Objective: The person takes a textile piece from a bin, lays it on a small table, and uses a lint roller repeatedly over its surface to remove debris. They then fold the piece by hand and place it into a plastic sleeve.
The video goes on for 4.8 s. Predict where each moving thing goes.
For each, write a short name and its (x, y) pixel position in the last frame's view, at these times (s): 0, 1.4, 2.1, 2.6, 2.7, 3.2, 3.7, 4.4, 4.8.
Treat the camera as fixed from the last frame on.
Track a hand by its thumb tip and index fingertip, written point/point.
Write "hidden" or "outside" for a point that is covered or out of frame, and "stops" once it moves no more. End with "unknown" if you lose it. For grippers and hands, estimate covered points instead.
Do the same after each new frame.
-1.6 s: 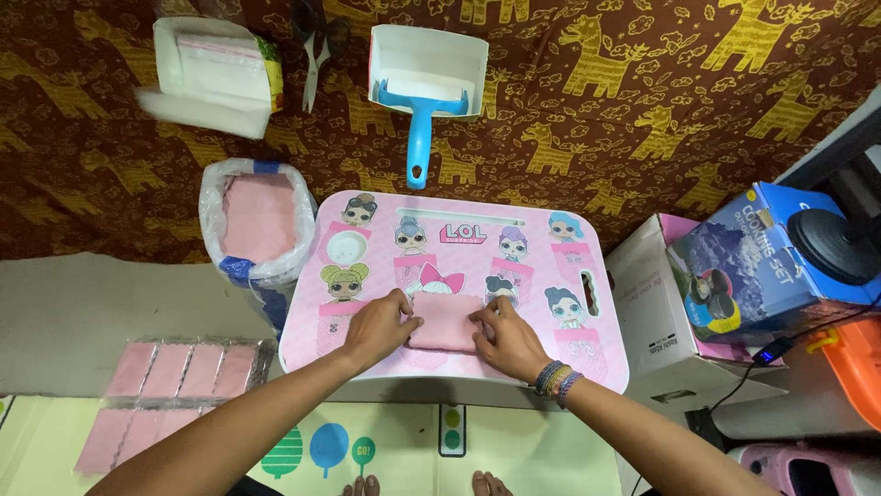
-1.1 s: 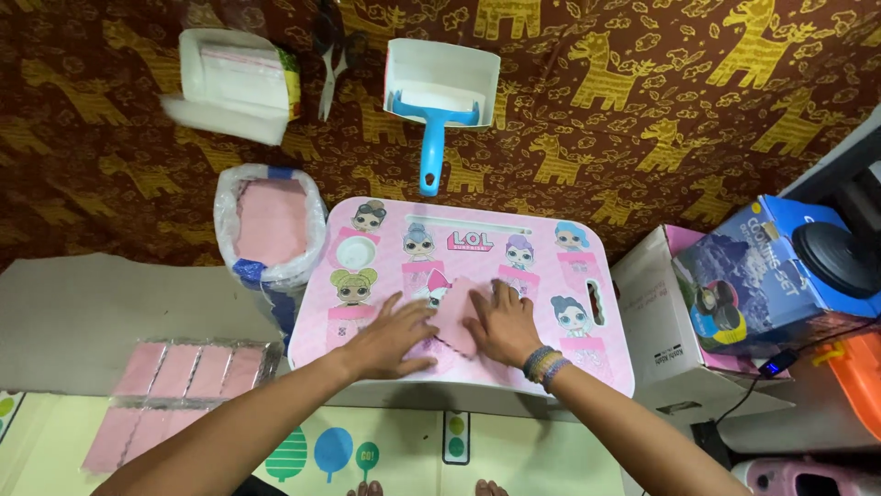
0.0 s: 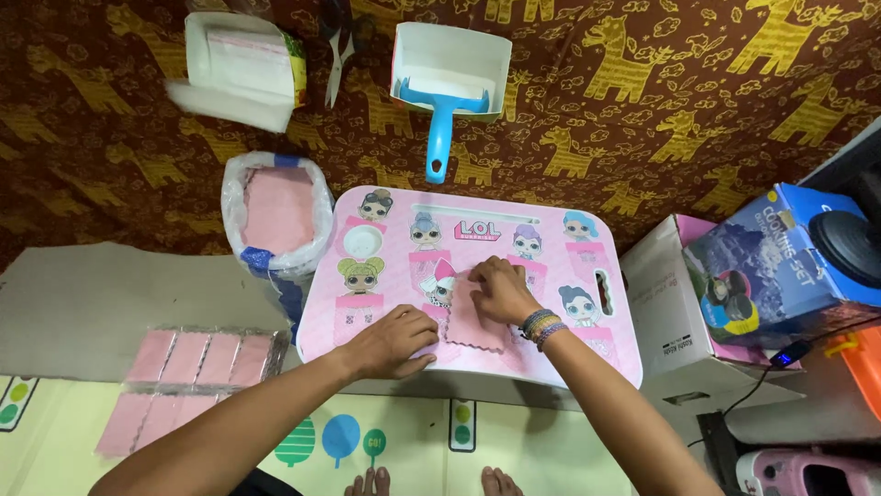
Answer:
blue lint roller: (442, 118) (442, 118) (442, 118) (442, 118) (442, 118) (449, 123) (461, 98) (506, 323) (497, 293)
left hand: (430, 362)/(435, 343) (430, 360)/(442, 337) (432, 360)/(449, 332) (427, 385)/(451, 337) (423, 388)/(454, 339) (408, 379)/(454, 344) (412, 382)/(453, 348) (411, 371)/(452, 334) (414, 371)/(450, 333)
right hand: (475, 296)/(474, 279) (474, 277)/(476, 275) (494, 326)/(490, 305) (503, 313)/(496, 296) (503, 291)/(502, 280) (469, 138)/(440, 161) (456, 140)/(443, 138) (509, 353)/(521, 324) (497, 317)/(507, 293)

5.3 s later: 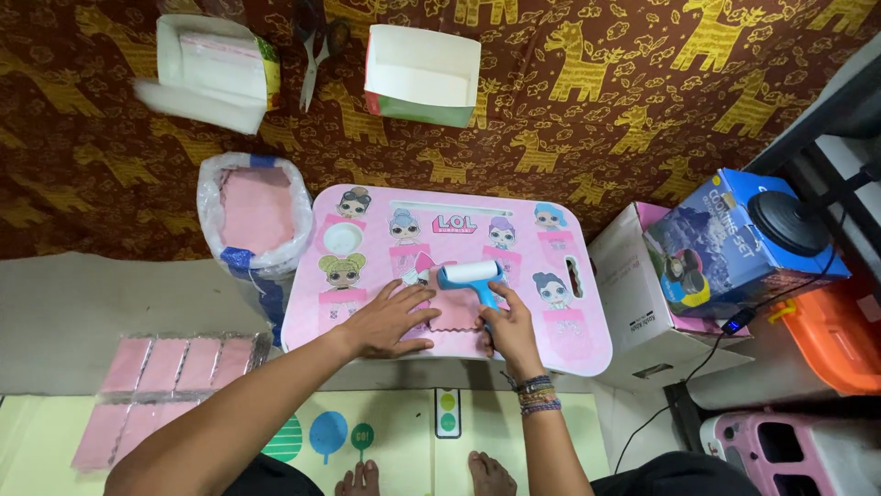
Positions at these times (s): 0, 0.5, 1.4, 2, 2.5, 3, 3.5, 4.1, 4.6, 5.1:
pink cloth with zigzag edges: (453, 300) (451, 297) (455, 297) (455, 287) (455, 291) (445, 276) (444, 283) (446, 277) (438, 280) (438, 280)
blue lint roller: (479, 285) (502, 325) (455, 267) (480, 321) (515, 327) (484, 305) (467, 263) (491, 311) (463, 296) (448, 266)
left hand: (429, 347)/(438, 312) (428, 339)/(435, 310) (418, 368)/(431, 335) (414, 338)/(419, 318) (418, 357)/(431, 318) (421, 366)/(433, 324) (418, 365)/(431, 326) (417, 359)/(430, 324) (398, 329)/(402, 293) (400, 330)/(403, 296)
right hand: (483, 309)/(490, 284) (526, 347)/(517, 320) (479, 278)/(466, 262) (489, 347)/(493, 319) (520, 354)/(522, 330) (488, 325)/(492, 302) (476, 282)/(479, 261) (502, 328)/(506, 304) (472, 313)/(477, 293) (454, 283)/(457, 263)

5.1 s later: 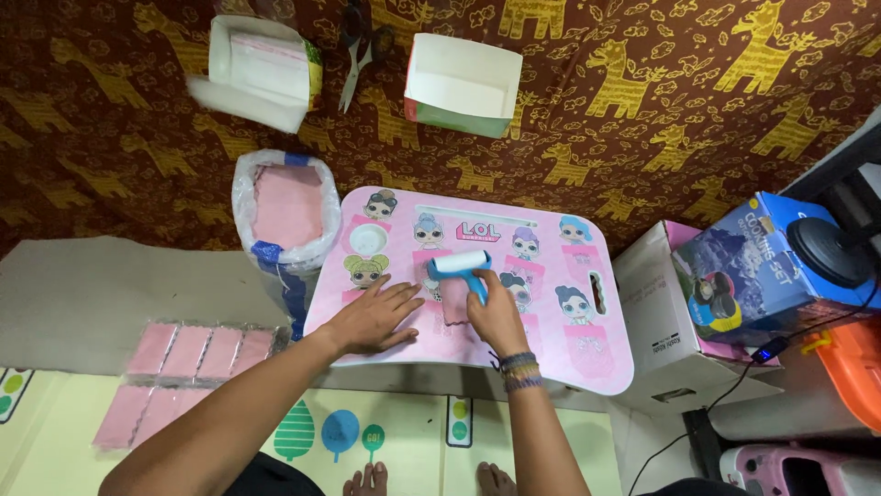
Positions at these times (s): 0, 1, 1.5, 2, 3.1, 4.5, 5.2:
blue lint roller: (467, 274) (505, 308) (493, 272) (514, 326) (461, 272) (485, 346) (558, 103)
left hand: (415, 335)/(420, 300) (429, 372)/(450, 339) (427, 370)/(447, 341) (429, 367)/(448, 340) (423, 356)/(413, 343) (419, 350)/(424, 331) (420, 351)/(432, 319)
right hand: (473, 292)/(477, 271) (514, 328)/(517, 308) (501, 285)/(505, 266) (526, 343)/(530, 325) (468, 292)/(473, 270) (495, 365)/(490, 375) (550, 152)/(537, 129)

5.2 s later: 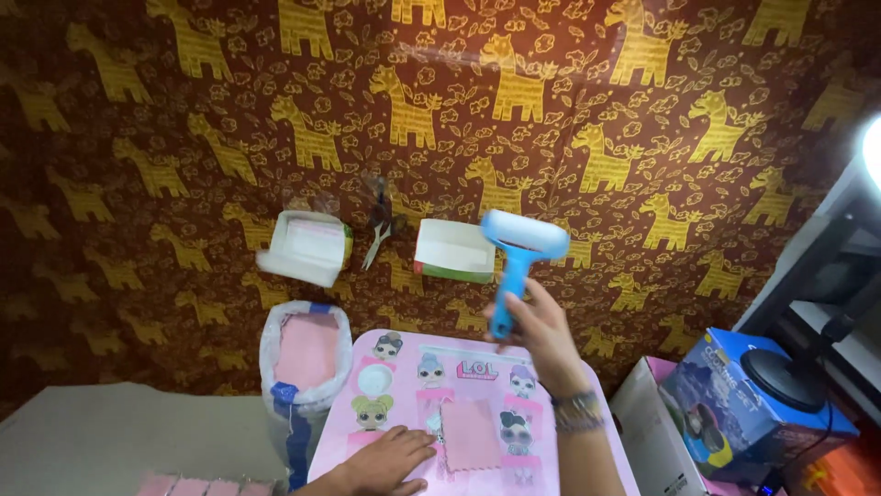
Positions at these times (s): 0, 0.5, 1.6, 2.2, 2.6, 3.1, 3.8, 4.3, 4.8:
pink cloth with zigzag edges: (468, 434) (468, 434) (462, 459) (467, 446) (469, 444) stops
blue lint roller: (519, 262) (454, 274) stops
left hand: (422, 486)/(432, 451) (421, 480)/(431, 446) outside/(447, 461) (445, 460)/(448, 423) (447, 454)/(445, 419) (448, 454)/(444, 421) (448, 455)/(445, 426) (446, 459)/(441, 422) (445, 480)/(438, 445)
right hand: (513, 295)/(504, 280) (454, 283)/(445, 289) outside/(477, 483) (489, 453)/(494, 455) (487, 458)/(497, 433) (486, 454)/(497, 435) (485, 451)/(495, 451) (485, 449)/(484, 446) (476, 437)/(471, 413)

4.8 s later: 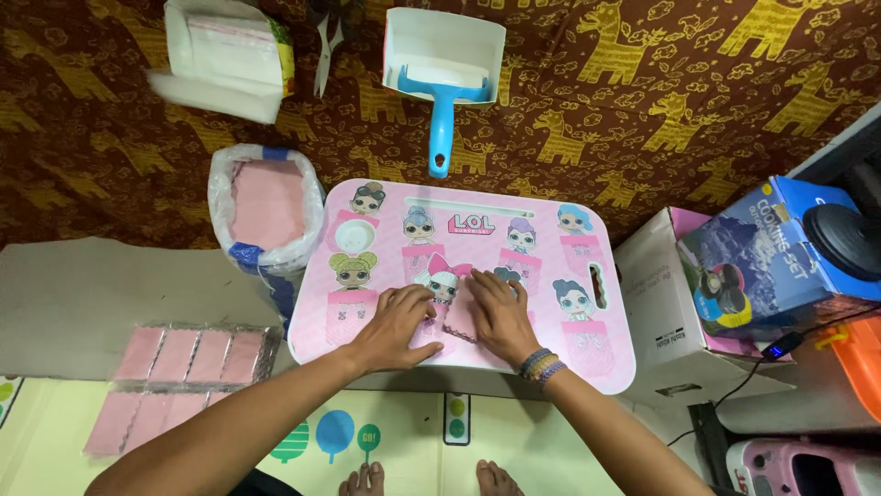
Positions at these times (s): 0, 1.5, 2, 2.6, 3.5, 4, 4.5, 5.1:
pink cloth with zigzag edges: (463, 310) (464, 336) (467, 331) (457, 328) (451, 313) (454, 319) (454, 319) (457, 328)
blue lint roller: (443, 109) (449, 109) (517, 157) (488, 305) (472, 279) (481, 302) (502, 322) (480, 306)
left hand: (436, 348)/(429, 314) (427, 354)/(453, 340) (420, 384)/(457, 348) (424, 397)/(460, 352) (422, 393)/(457, 352) (409, 382)/(434, 359) (414, 376)/(432, 354) (434, 402)/(462, 352)
right hand: (473, 305)/(469, 279) (466, 105)/(437, 120) (528, 214)/(530, 169) (499, 330)/(498, 305) (481, 299)/(482, 278) (503, 319)/(492, 300) (529, 342)/(519, 320) (494, 321)/(493, 304)

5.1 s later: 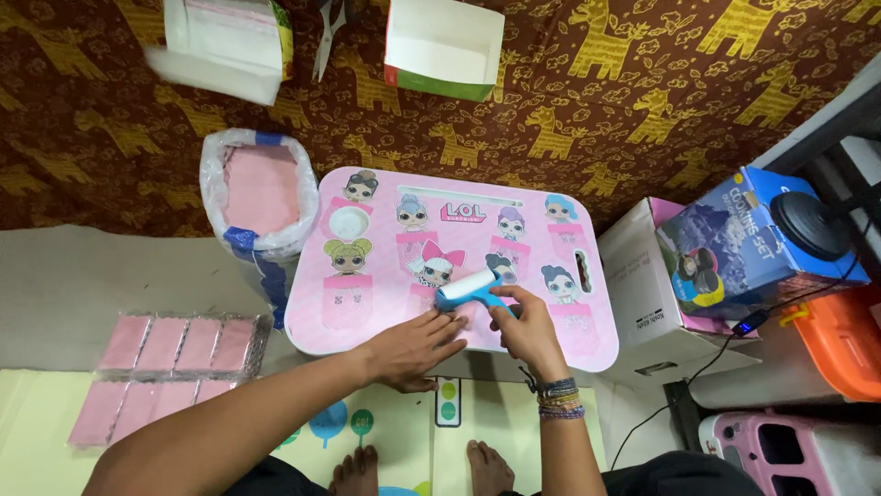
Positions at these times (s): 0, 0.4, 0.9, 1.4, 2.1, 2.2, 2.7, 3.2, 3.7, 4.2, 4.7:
pink cloth with zigzag edges: (465, 311) (457, 303) (457, 301) (458, 300) (455, 301) (455, 299) (437, 282) (437, 282) (437, 282) (438, 285) (432, 280)
blue lint roller: (478, 295) (471, 282) (467, 277) (464, 275) (459, 268) (457, 264) (467, 267) (461, 300) (474, 310) (456, 282) (446, 263)
left hand: (434, 388)/(462, 338) (432, 390)/(462, 339) (430, 389)/(460, 339) (430, 388)/(460, 340) (428, 377)/(460, 340) (428, 377)/(460, 340) (444, 397)/(463, 343) (422, 406)/(459, 369) (426, 395)/(461, 356) (438, 369)/(454, 319) (434, 370)/(454, 319)
right hand: (492, 308)/(491, 292) (483, 296)/(483, 279) (479, 291)/(476, 275) (478, 289)/(475, 274) (472, 284)/(469, 267) (470, 278)/(467, 263) (477, 288)/(478, 267) (470, 319)/(471, 300) (486, 326)/(485, 309) (464, 300)/(464, 282) (454, 279)/(455, 263)

